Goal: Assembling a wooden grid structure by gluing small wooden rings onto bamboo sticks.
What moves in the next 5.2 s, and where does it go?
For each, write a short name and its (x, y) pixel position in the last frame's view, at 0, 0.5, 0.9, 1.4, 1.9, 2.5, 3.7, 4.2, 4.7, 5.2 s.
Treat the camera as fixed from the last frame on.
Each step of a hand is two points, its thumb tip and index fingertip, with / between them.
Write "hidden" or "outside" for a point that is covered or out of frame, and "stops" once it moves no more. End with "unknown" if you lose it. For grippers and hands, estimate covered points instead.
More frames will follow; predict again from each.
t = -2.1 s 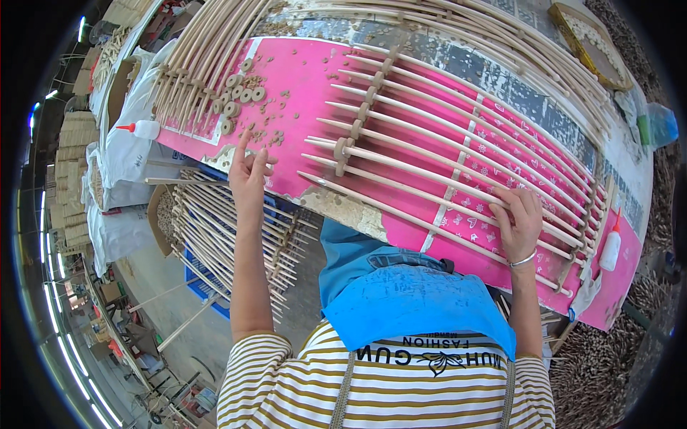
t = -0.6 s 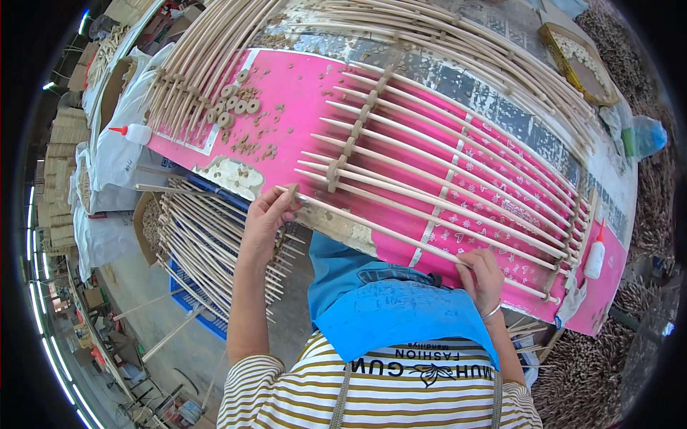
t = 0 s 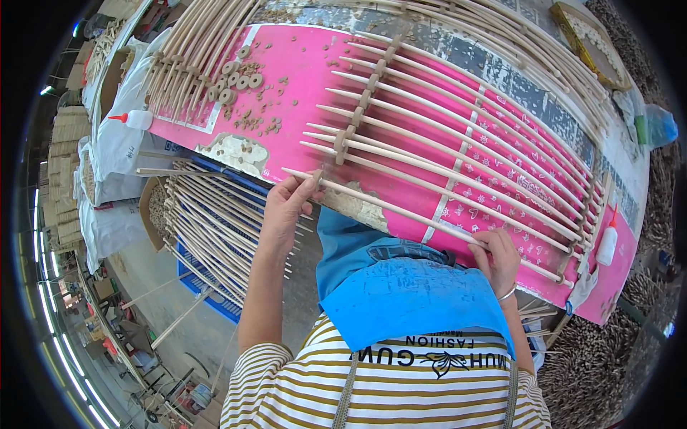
small wooden ring: (320, 180) (326, 175) (325, 170) (313, 168) (308, 167) (332, 178) stops
ball-tipped bamboo stick: (435, 224) (437, 217) (429, 215) (440, 220) (436, 217) (455, 213) stops
pair of ringed bamboo sticks: (452, 178) (452, 178) (452, 178) (452, 178) (452, 178) (452, 178) (447, 186) (452, 190) (345, 141) (181, 292)
left hand: (312, 177)/(320, 174) (324, 190)/(324, 162) (318, 186)/(324, 161) (305, 181)/(310, 159) (303, 178)/(303, 155) (436, 186)/(458, 160) (454, 203)/(456, 185) (466, 201)/(466, 188) (336, 185)/(315, 174) (183, 303)/(184, 308)
right hand: (473, 245)/(479, 237) (476, 236)/(480, 233) (469, 235)/(478, 232) (458, 226)/(468, 224) (448, 223)/(458, 219) (534, 252)/(537, 248) (543, 261)/(544, 255) (546, 259)/(547, 253) (562, 220)/(559, 208) (431, 161)/(425, 157)

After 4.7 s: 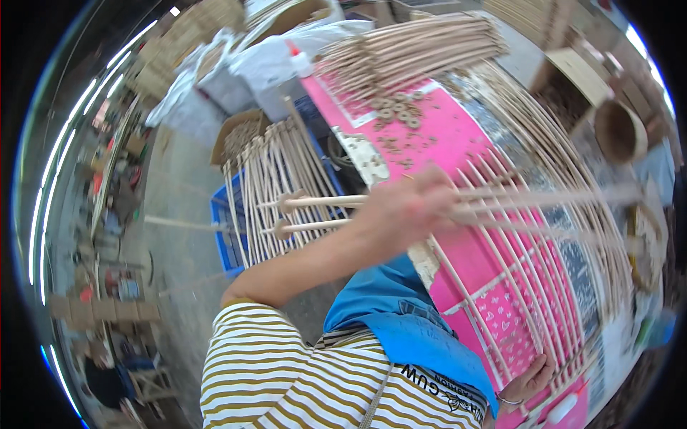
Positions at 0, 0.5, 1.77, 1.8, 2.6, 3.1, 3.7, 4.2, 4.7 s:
small wooden ring: (424, 223) (424, 223) (424, 223) (424, 223) (468, 213) (470, 215) (473, 218) (469, 218) (423, 204)
ball-tipped bamboo stick: (470, 304) (470, 304) (470, 304) (470, 304) (484, 300) (491, 297) (499, 295) (496, 296) (500, 288)
pair of ringed bamboo sticks: (445, 207) (216, 207) hidden hidden hidden hidden hidden hidden hidden
small bunch of ringed bamboo sticks: (526, 273) (526, 273) (526, 273) (526, 273) (526, 273) (526, 273) (526, 273) (512, 285) (513, 267)
left hand: (446, 224)/(442, 208) (212, 213)/(208, 217) (339, 230)/(343, 217) (383, 251)/(394, 236) (470, 285)/(499, 277) (482, 282)/(507, 271) (487, 279)/(509, 278) (487, 282)/(497, 280) (480, 273)/(490, 268)
right hand: (546, 357)/(548, 348) (491, 256)/(489, 252) (462, 328)/(463, 325) stops

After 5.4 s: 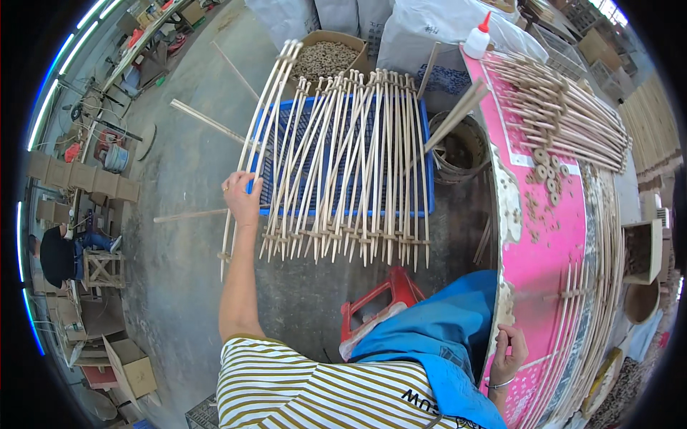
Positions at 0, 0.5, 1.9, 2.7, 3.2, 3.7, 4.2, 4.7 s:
ball-tipped bamboo stick: (255, 161) (269, 156) hidden hidden hidden hidden hidden hidden
small bunch of ringed bamboo sticks: (247, 156) (261, 153) hidden hidden hidden hidden hidden hidden
three ringed bamboo sticks: (562, 341) (562, 341) (562, 341) (538, 356) (541, 351) (539, 352) (557, 350) (484, 195)
left hand: (260, 180)/(254, 176) (270, 176)/(264, 173) (548, 317)/(566, 316) (537, 343)/(543, 348) (539, 341)/(543, 348) (535, 347)/(538, 357) (553, 360)/(555, 363) (492, 198)/(558, 192)
right hand: (503, 331)/(500, 328) (491, 323)/(488, 321) (479, 375)/(482, 373) (476, 382)/(484, 380) (480, 379)/(485, 378) (478, 382)/(482, 382) (482, 382)/(485, 381) (500, 364)/(499, 359)

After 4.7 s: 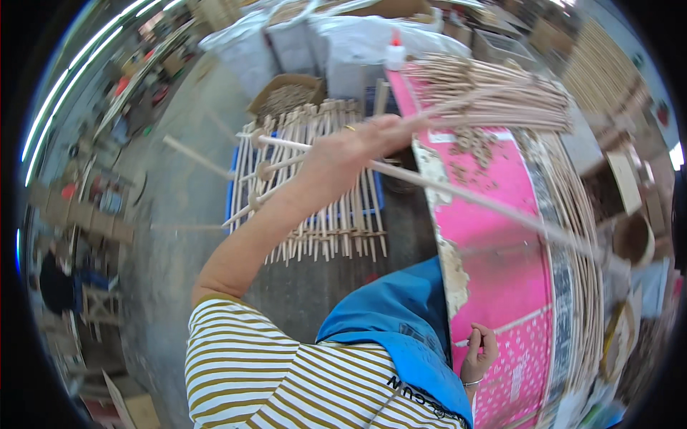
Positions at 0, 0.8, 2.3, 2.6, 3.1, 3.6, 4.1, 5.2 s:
three ringed bamboo sticks: (370, 150) (246, 175) hidden hidden hidden hidden hidden hidden
ball-tipped bamboo stick: (549, 311) (549, 311) (549, 311) (538, 311) (284, 166) (263, 215) hidden hidden
left hand: (373, 149)/(414, 122) (247, 203)/(240, 184) (532, 290)/(555, 293) (534, 313)/(539, 313) (273, 198)/(273, 186) (266, 228)/(263, 219) (234, 216)/(231, 207) (392, 250)/(404, 235)
right hand: (476, 331)/(472, 326) (429, 275)/(426, 274) (461, 331)/(460, 326) (456, 336)/(454, 332) (472, 307)/(468, 304) (485, 268)/(480, 269) (495, 272)/(489, 274) (479, 293)/(475, 289)

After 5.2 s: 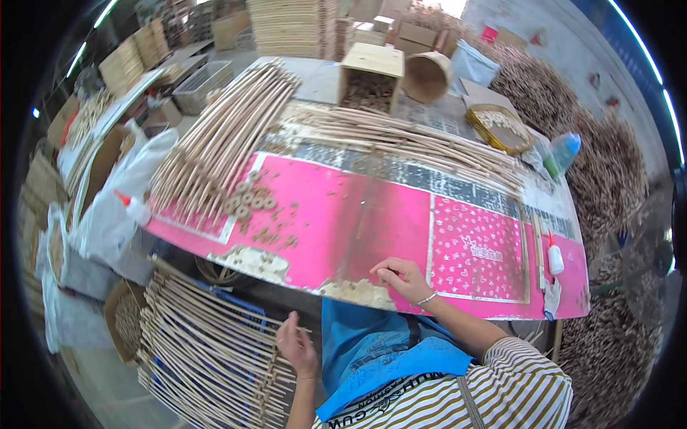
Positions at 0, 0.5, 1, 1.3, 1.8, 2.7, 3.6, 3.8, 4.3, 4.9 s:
large bundle of bamboo sticks: (413, 139) (413, 139) (424, 145) (426, 147) (430, 147) (433, 233) (432, 227) (438, 224) (442, 224) (442, 232)
left hand: (303, 330)/(293, 315) (424, 176)/(445, 142) (396, 154)/(410, 126) (398, 154)/(416, 130) (408, 146)/(422, 135) (405, 239)/(406, 221) (398, 192)/(405, 187) (423, 213)/(424, 192) (412, 213)/(428, 200) (419, 218)/(435, 200)
right hand: (380, 271)/(374, 272) (464, 262)/(460, 259) (457, 278)/(454, 274) (457, 277)/(454, 273) (460, 276)/(457, 272) (467, 283)/(466, 279) (459, 256)/(457, 246) (466, 251)/(463, 241) (460, 241)/(460, 230) (455, 261)/(456, 248)

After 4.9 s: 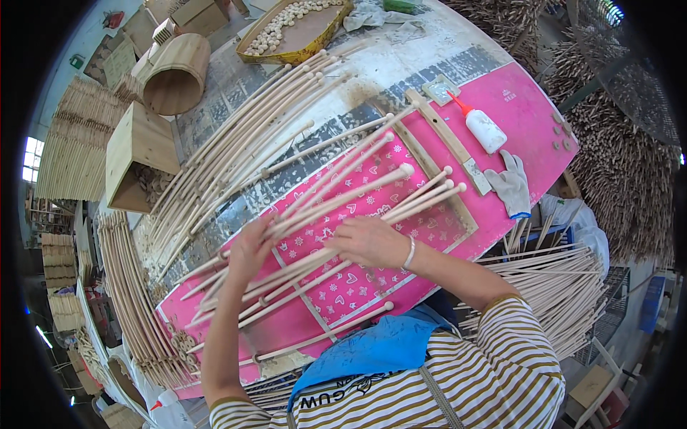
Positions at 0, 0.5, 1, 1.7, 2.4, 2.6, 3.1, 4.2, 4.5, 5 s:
large bundle of bamboo sticks: (306, 238) (335, 271) (342, 281) (311, 294) (308, 306) (310, 307) (322, 290) (328, 248) (323, 241) (315, 238)
white work glove with blue cuff: (511, 186) (510, 185) (414, 181) (438, 150) (220, 293) (215, 271) (413, 148) (525, 155) stops
left hand: (276, 242)/(271, 212) (318, 316)/(304, 272) (315, 318)/(313, 283) (323, 310)/(314, 269) (329, 302)/(322, 281) (328, 301)/(322, 279) (327, 304)/(312, 272) (280, 220)/(281, 211) (284, 200)/(286, 193) (239, 224)/(239, 214)
right hand: (342, 258)/(330, 248) (510, 183)/(513, 170) (427, 188)/(417, 171) (446, 141)/(434, 130) (226, 285)/(217, 279) (214, 271)/(207, 261) (407, 137)/(416, 120) (370, 240)/(357, 223) (364, 227)/(362, 220) (358, 217)/(356, 210)

